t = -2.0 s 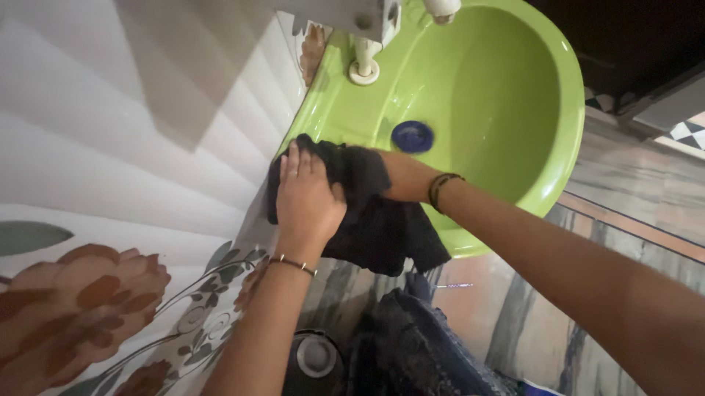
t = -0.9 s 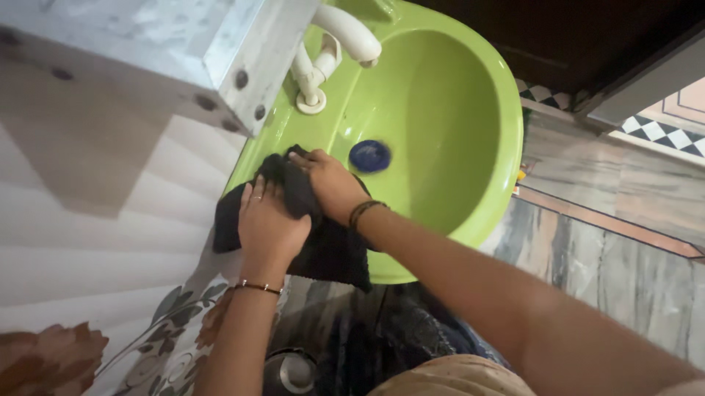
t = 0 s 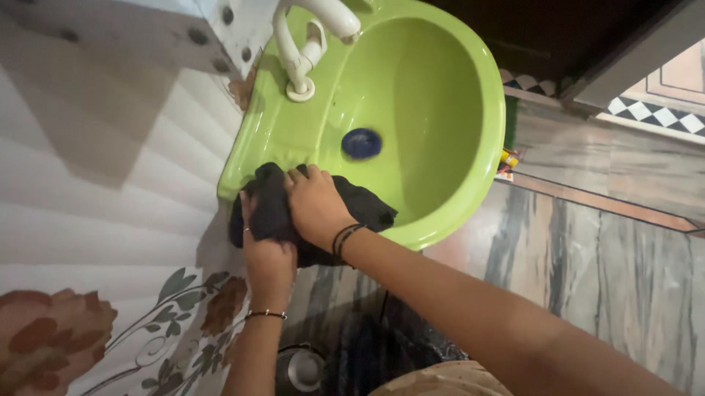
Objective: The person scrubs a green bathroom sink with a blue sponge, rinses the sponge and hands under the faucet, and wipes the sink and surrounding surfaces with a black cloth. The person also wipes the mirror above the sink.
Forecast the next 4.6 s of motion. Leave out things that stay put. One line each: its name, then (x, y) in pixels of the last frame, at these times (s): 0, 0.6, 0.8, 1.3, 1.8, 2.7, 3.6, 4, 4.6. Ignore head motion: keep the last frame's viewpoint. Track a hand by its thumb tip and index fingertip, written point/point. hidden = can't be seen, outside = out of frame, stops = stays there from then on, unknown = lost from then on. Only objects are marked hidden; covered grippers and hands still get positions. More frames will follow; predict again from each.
black cloth: (303, 215) (347, 245) (365, 248) (415, 238) (450, 208) (467, 151) (456, 105) (432, 87) (396, 90)
left hand: (282, 234)/(264, 194) (330, 267)/(311, 236) (361, 269)/(352, 234) (420, 269)/(402, 233) (481, 229)/(451, 197) (515, 156)/(474, 128) (494, 77)/(462, 62) (463, 56)/(420, 45) (411, 34)/(383, 27)
right hand: (299, 209)/(293, 185) (344, 266)/(330, 222) (371, 269)/(352, 226) (433, 253)/(416, 220) (471, 207)/(461, 178) (487, 113)/(475, 103) (455, 49)/(439, 53) (397, 30)/(381, 32) (344, 38)/(338, 42)

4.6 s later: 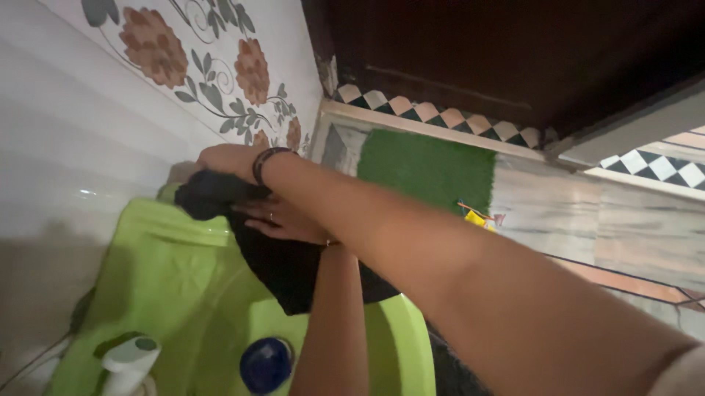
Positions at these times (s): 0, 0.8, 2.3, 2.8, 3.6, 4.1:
black cloth: (281, 247) (309, 265) outside outside outside outside
left hand: (297, 170)/(243, 181) (348, 195)/(292, 187) outside unknown
right hand: (205, 177)/(203, 174) (273, 172)/(265, 163) outside/(512, 353) unknown

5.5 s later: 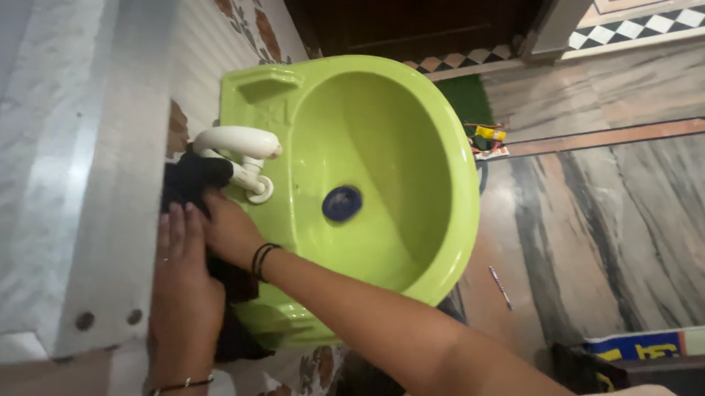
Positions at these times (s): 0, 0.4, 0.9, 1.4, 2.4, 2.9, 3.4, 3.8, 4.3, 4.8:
black cloth: (218, 253) (253, 264) (381, 191) (489, 158) (535, 169) (497, 215) stops
white faucet handle: (254, 161) (254, 161) (254, 161) (254, 161) (254, 161) (254, 161) (254, 161) (254, 161) (250, 154) (245, 148)
left hand: (195, 269)/(192, 205) (210, 269)/(210, 231) (333, 194)/(333, 215) (538, 113)/(563, 87) (640, 123)/(643, 107) (630, 77)/(660, 15) (375, 121)/(395, 63) (315, 144)/(277, 110) (272, 153)/(224, 132) (284, 164)/(262, 138)
right hand: (192, 210)/(201, 201) (223, 230)/(232, 225) (391, 177)/(402, 167) (615, 105)/(628, 84) (606, 108)/(602, 115) (605, 64)/(604, 49) (404, 86)/(399, 90) (313, 141)/(304, 132) (270, 150)/(266, 147) (282, 167)/(285, 170)

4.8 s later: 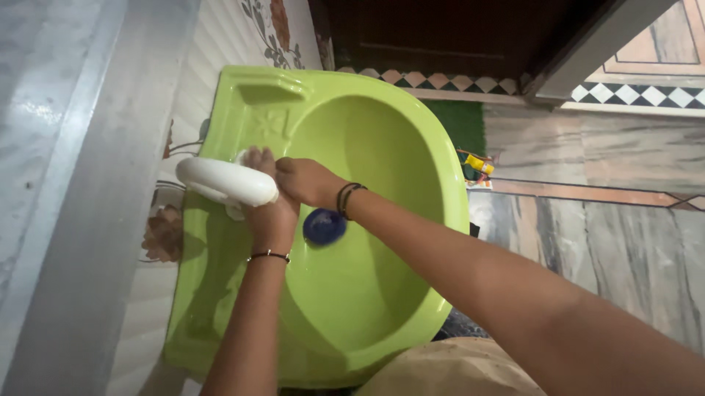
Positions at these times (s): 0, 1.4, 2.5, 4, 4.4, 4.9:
left hand: (280, 177)/(263, 148) (288, 161)/(297, 165) (302, 164)/(304, 174) (325, 153)/(317, 160) (330, 196)/(324, 196) (321, 201)/(320, 211)
right hand: (277, 179)/(279, 180) (276, 172)/(262, 168) (285, 199)/(284, 180) (279, 174)/(319, 156) (251, 250)/(239, 242) (281, 182)/(284, 204)

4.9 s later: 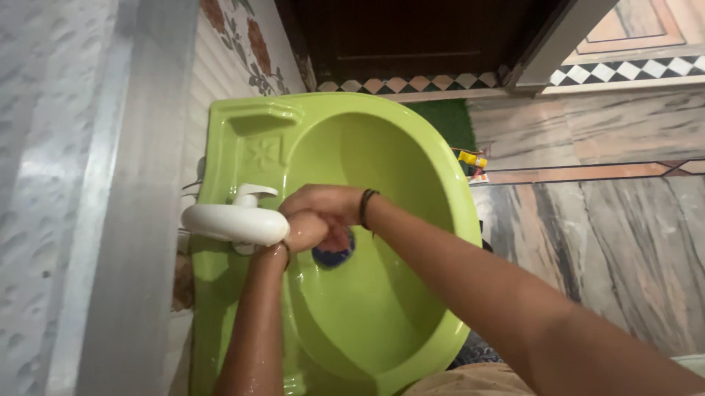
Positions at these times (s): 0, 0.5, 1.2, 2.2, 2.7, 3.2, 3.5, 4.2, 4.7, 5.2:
blue sponge: (333, 249) (333, 249) (333, 249) (333, 249) (333, 249) (373, 259) (406, 277) (181, 338) hidden hidden
left hand: (328, 224)/(329, 234) (297, 207)/(299, 214) (273, 200)/(276, 201) (278, 218)/(289, 219) (328, 224)/(320, 217) (316, 236)/(309, 220) (256, 255)/(267, 224) (166, 207)/(178, 187) (182, 211)/(188, 198) (210, 214)/(183, 233)
right hand: (288, 213)/(293, 234) (300, 200)/(281, 216) (291, 213)/(277, 197) (296, 192)/(299, 200) (313, 233)/(313, 237) (366, 259)/(357, 257) (329, 242)/(340, 236) (213, 202)/(241, 192) (214, 213)/(237, 223) (278, 205)/(279, 217)

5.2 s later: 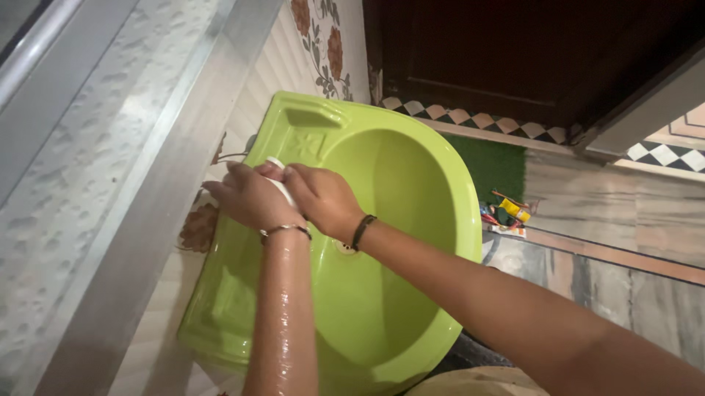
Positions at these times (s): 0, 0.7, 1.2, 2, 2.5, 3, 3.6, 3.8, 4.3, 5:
blue sponge: hidden (342, 209) (335, 188) (330, 220) (328, 227) (327, 235) (321, 249) (344, 257) (315, 209) (318, 240)
white faucet handle: (275, 164) (283, 167) (293, 168) (281, 173) (281, 173) (281, 173) (281, 173) (281, 173) (281, 173) hidden
left hand: (236, 167)/(211, 178) (302, 190)/(278, 166) (299, 177)/(288, 166) (314, 199)/(308, 202) (285, 199)/(288, 193) (309, 186)/(315, 197) (305, 212)/(303, 208) (307, 188)/(313, 188) (309, 190)/(306, 197) (300, 193)/(299, 177)
right hand: (291, 174)/(290, 187) (336, 192)/(347, 201) (323, 193)/(331, 195) (317, 206)/(305, 204) (294, 209)/(307, 225) (319, 194)/(323, 209) (309, 230)/(318, 248) (334, 245)/(345, 255) (311, 189)/(308, 191) (293, 202)/(287, 214)

